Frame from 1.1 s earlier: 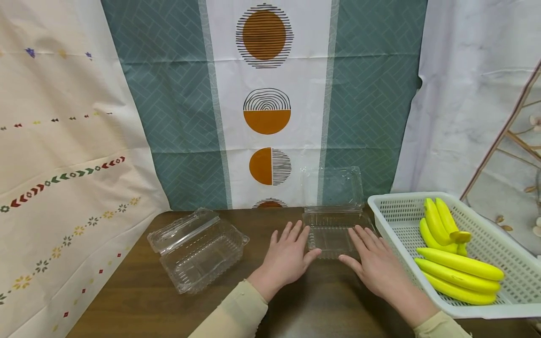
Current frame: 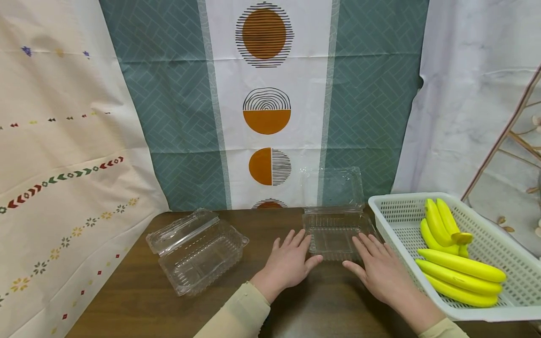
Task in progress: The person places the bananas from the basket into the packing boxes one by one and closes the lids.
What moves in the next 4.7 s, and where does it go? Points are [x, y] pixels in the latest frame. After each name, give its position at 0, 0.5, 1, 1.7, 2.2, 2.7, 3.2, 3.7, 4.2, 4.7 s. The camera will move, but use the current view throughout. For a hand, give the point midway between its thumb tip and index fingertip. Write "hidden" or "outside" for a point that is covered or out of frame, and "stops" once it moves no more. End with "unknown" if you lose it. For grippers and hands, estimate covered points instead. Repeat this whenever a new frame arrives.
clear plastic clamshell box: [336, 217] [334, 218] [330, 219] [321, 221] [316, 222] [313, 224] [313, 228] [310, 228] [306, 231] [302, 235]
right hand: [346, 251] [345, 255] [343, 256] [336, 260] unknown

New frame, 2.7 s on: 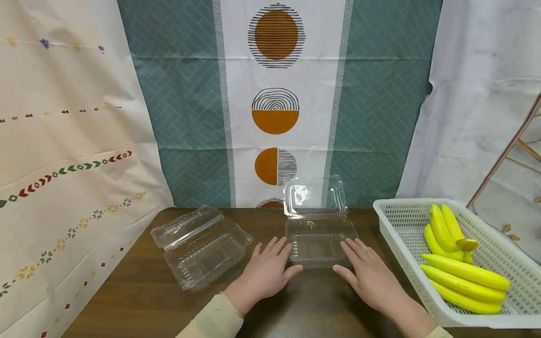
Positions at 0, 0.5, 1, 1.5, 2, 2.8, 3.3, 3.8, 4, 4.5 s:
clear plastic clamshell box: [319, 224] [319, 228] [315, 229] [311, 231] [307, 236] stops
left hand: [294, 257] [293, 260] [290, 253] [285, 251] stops
right hand: [336, 257] [339, 253] [335, 254] [333, 258] [330, 260] [330, 257] [333, 250] [346, 239] [353, 236] [374, 231]

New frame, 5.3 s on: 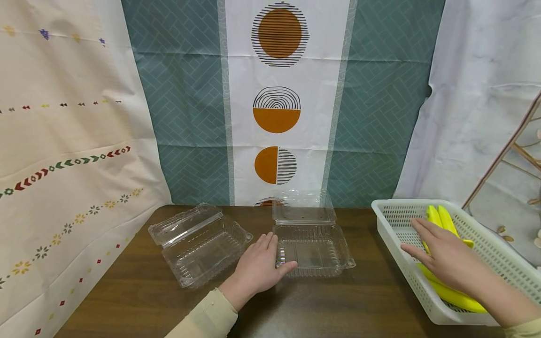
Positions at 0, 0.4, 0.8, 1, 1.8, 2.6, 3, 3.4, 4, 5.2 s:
right hand: [406, 234] [417, 236] [422, 239] [423, 240] [427, 253] [430, 268] [437, 274] unknown

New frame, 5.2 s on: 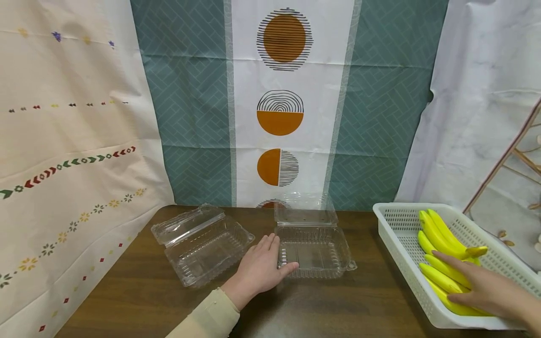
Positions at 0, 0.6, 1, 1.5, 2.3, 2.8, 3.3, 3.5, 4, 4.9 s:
bunch of three yellow bananas: [456, 285] [448, 273] [441, 261] [431, 247] [396, 231] [368, 226] [340, 229] [332, 231] [317, 236] [307, 245]
right hand: [438, 278] [437, 260] [434, 247] [424, 235] [387, 222] [360, 219] [333, 222] [326, 223] [311, 229] [298, 239]

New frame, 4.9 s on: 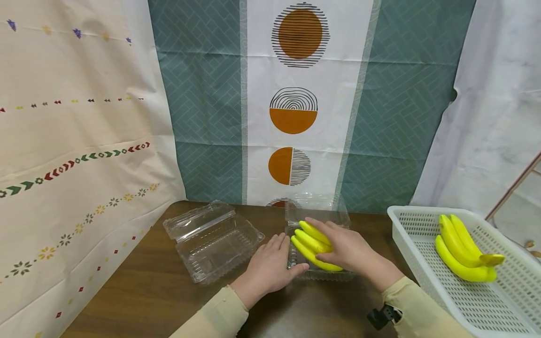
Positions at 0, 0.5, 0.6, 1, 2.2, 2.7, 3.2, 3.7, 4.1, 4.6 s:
bunch of three yellow bananas: [318, 247] [318, 251] [318, 251] [317, 252] [317, 255] [319, 255] [326, 258] stops
right hand: [309, 240] [307, 245] [307, 245] [307, 245] [306, 245] [310, 239] [322, 231] [334, 227] [338, 226] [343, 227]

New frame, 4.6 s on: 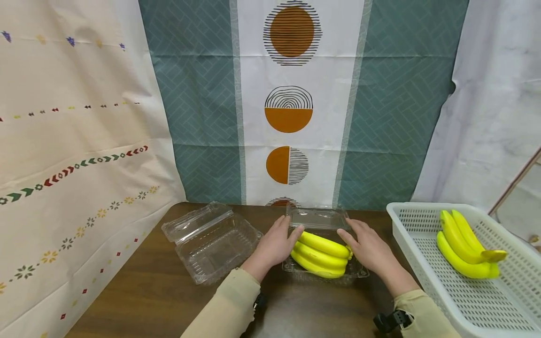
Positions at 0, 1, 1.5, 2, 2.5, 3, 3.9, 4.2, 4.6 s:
right hand: [341, 226] [343, 228] [343, 227] [343, 228] [344, 228] [345, 225] [349, 215] [352, 211] [355, 207]

